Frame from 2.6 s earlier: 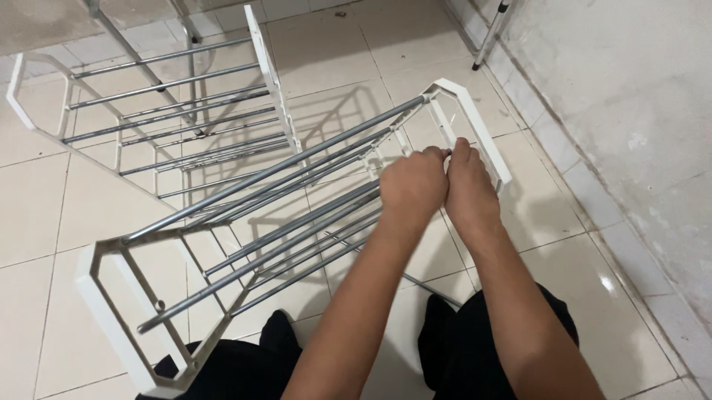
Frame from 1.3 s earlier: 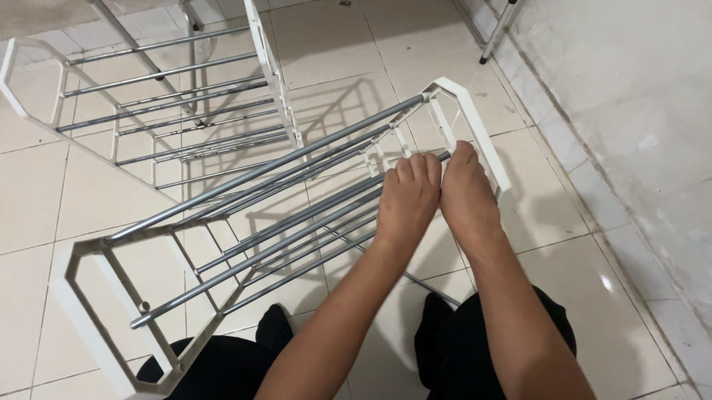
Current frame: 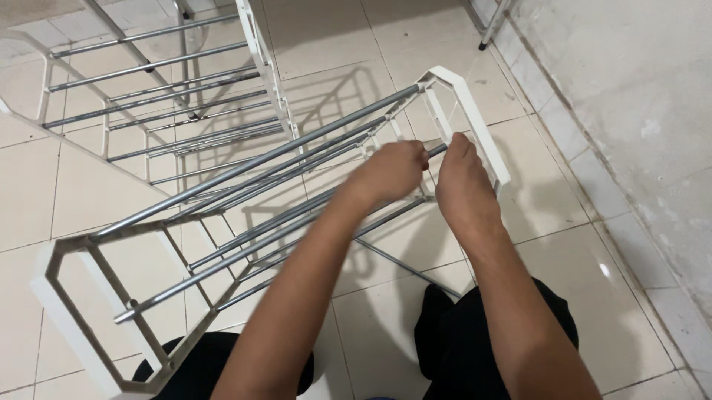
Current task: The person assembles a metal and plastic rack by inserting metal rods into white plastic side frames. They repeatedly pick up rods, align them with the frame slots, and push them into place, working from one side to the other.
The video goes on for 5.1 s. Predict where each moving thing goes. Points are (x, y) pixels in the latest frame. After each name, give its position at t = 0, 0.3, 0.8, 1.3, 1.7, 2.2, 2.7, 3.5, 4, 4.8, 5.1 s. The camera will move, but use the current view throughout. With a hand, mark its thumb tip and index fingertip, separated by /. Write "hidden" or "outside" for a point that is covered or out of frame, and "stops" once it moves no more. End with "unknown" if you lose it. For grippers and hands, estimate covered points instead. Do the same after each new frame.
white plastic rack with metal rods: (284, 217) (284, 218) (280, 216) (284, 218) (281, 215) (279, 217) (278, 215) (276, 216) (288, 209) (284, 175) (285, 172)
gray metal rod: (283, 233) (286, 239) (278, 235) (282, 240) (279, 240) (278, 239) (261, 219) (266, 227) (231, 253) (221, 218) (235, 207)
left hand: (419, 160)/(419, 163) (424, 169)/(427, 148) (440, 153)/(420, 158) (439, 157)/(424, 167) (440, 156)/(419, 172) (419, 165)/(416, 161) (439, 153)/(413, 172) (428, 162)/(412, 167) (398, 164)/(377, 162) (351, 193)/(354, 181) (355, 195)/(358, 184)
right hand: (453, 167)/(457, 143) (447, 164)/(458, 143) (443, 164)/(457, 142) (443, 163)/(456, 138) (440, 166)/(450, 141) (439, 169)/(449, 146) (440, 170)/(447, 150) (436, 167)/(447, 148) (447, 161)/(456, 138) (396, 161)/(388, 138) (411, 163)/(414, 148)

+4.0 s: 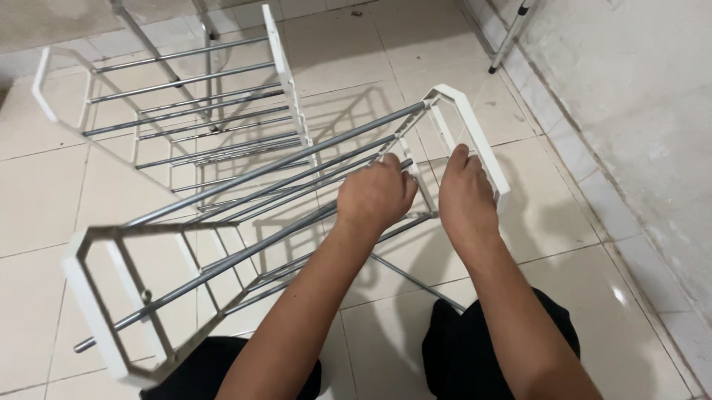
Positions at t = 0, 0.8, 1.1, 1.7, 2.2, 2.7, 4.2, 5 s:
white plastic rack with metal rods: (300, 217) (297, 186) (297, 183) (298, 177) stops
gray metal rod: (245, 256) (232, 232) (245, 222) (357, 222) (450, 262) (434, 272) (464, 287) (454, 264)
gray metal rod: (403, 273) (403, 273) (403, 273) (403, 273) (403, 273) (403, 273) (464, 289) (451, 266)
left hand: (408, 175)/(388, 172) (361, 202)/(365, 191) (366, 204)/(369, 194) (361, 220)/(347, 206) (384, 256)/(369, 245) (353, 269)/(350, 257) (387, 272)/(386, 258) (394, 270)/(392, 258)
right hand: (456, 173)/(465, 151) (406, 173)/(398, 150) (421, 175)/(424, 160) (499, 230)/(486, 219) (494, 279)/(495, 267) (442, 281)/(438, 275) (462, 293)/(465, 288) (439, 261)/(447, 258)

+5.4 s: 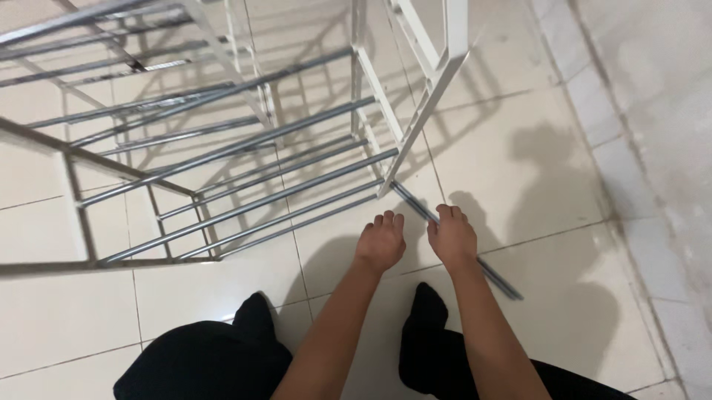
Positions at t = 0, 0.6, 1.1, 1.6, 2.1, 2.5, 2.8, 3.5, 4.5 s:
white plastic rack with metal rods: (245, 150) (245, 150) (245, 150) (248, 205) (267, 257) (266, 273) (265, 272) (257, 274) (244, 283)
gray metal rod: (456, 239) (402, 299) hidden hidden hidden hidden hidden hidden hidden
gray metal rod: (453, 241) (406, 284) hidden hidden hidden hidden hidden hidden hidden
gray metal rod: (161, 29) (161, 29) (161, 29) (173, 134) (192, 210) (246, 232) (263, 217) (261, 203) (240, 216)
left hand: (395, 240)/(395, 226) (259, 220)/(248, 205) (128, 240)/(80, 219) (45, 257)/outside outside outside/(21, 259) outside/(32, 259) outside/(14, 258) outside/(12, 254)
right hand: (432, 221)/(440, 211) (273, 159)/(258, 136) (239, 80)/(203, 11) (215, 161)/(182, 115) (124, 249)/(96, 214) (29, 270)/(2, 252) (17, 249)/(87, 247) (5, 245)/(81, 242) outside/(26, 267)

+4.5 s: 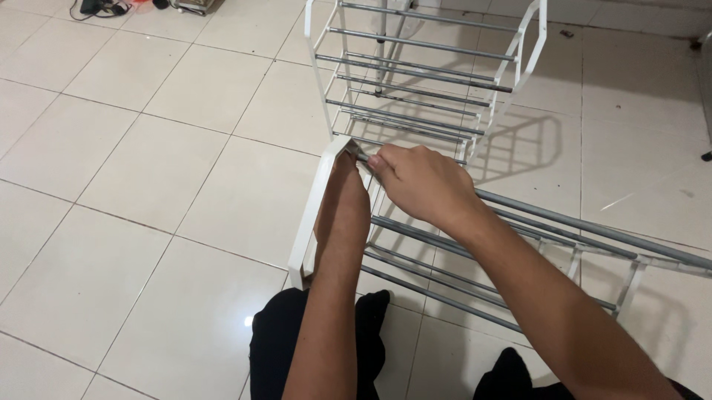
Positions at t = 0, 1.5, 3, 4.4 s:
white plastic rack with metal rods: (478, 256) (482, 267) (456, 261) (462, 243)
gray metal rod: (528, 209) (508, 214) (457, 216) (428, 216)
left hand: (346, 158)/(354, 164) (399, 236)/(351, 193) (704, 250)/(669, 241) (644, 239)/(625, 223)
right hand: (370, 159)/(384, 174) (655, 282)/outside (706, 276)/outside (669, 242)/outside

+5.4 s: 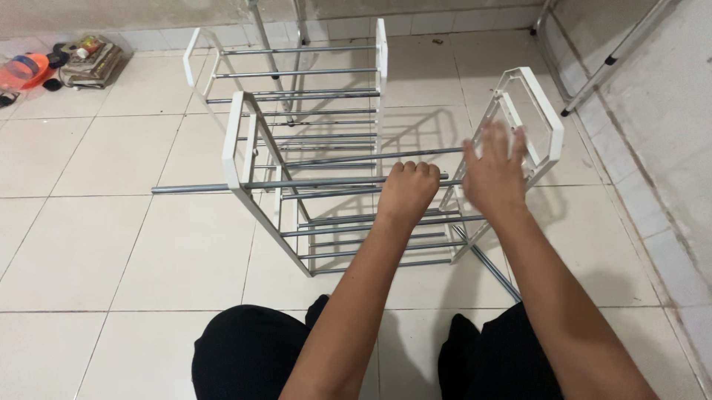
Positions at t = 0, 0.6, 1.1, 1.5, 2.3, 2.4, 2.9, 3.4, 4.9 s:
white plastic rack with metal rods: (378, 189) (378, 189) (378, 189) (378, 189) (378, 189) (378, 189) (378, 189) (378, 189) (399, 182)
gray metal rod: (300, 183) (458, 218) (586, 283) (567, 290) (513, 286) (511, 282) (515, 277) (506, 273) (506, 273)
gray metal rod: (384, 224) (384, 224) (384, 224) (384, 224) (384, 224) (384, 224) (384, 224) (384, 224) (401, 209)
left hand: (422, 181)/(425, 177) (422, 205)/(427, 203) (515, 257)/(503, 249) (483, 251)/(488, 236) (469, 258)/(469, 242) (469, 256)/(468, 243) (470, 270)/(472, 261) (411, 251)/(415, 243) (301, 224)/(283, 223)
right hand: (474, 174)/(470, 141) (616, 251)/(604, 243) (562, 281)/(564, 272) (559, 290)/(552, 282) (496, 264)/(499, 261) (495, 261)/(498, 258) (493, 256)/(494, 251) (451, 252)/(454, 255) (313, 217)/(323, 217)

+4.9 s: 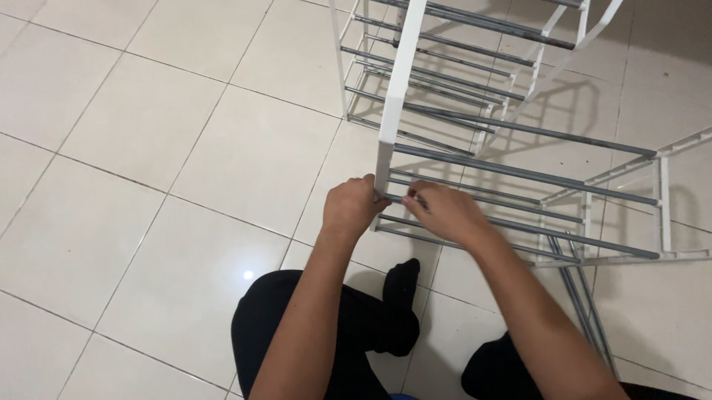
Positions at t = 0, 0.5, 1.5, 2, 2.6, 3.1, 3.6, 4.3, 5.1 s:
white plastic rack with metal rods: (517, 178) (521, 180) (523, 186) (525, 187) (526, 184) (530, 187) (532, 189) (524, 177) (527, 183)
gray metal rod: (517, 224) (521, 229) (524, 234) (524, 235) (527, 233) (529, 237) (530, 238) (521, 227) (505, 224)
left hand: (388, 202)/(368, 194) (384, 207)/(370, 197) (382, 208)/(372, 196) (380, 203)/(371, 195) (381, 205)/(375, 198) (377, 201)/(376, 196) (378, 198)/(375, 197) (393, 206)/(369, 200) (582, 265)/(592, 249)
right hand: (407, 201)/(415, 200) (389, 196)/(401, 213) (386, 208)/(391, 204) (383, 203)/(396, 203) (381, 200)/(394, 205) (385, 205)/(399, 209) (384, 200)/(400, 209) (433, 213)/(450, 190) (652, 271)/(691, 263)

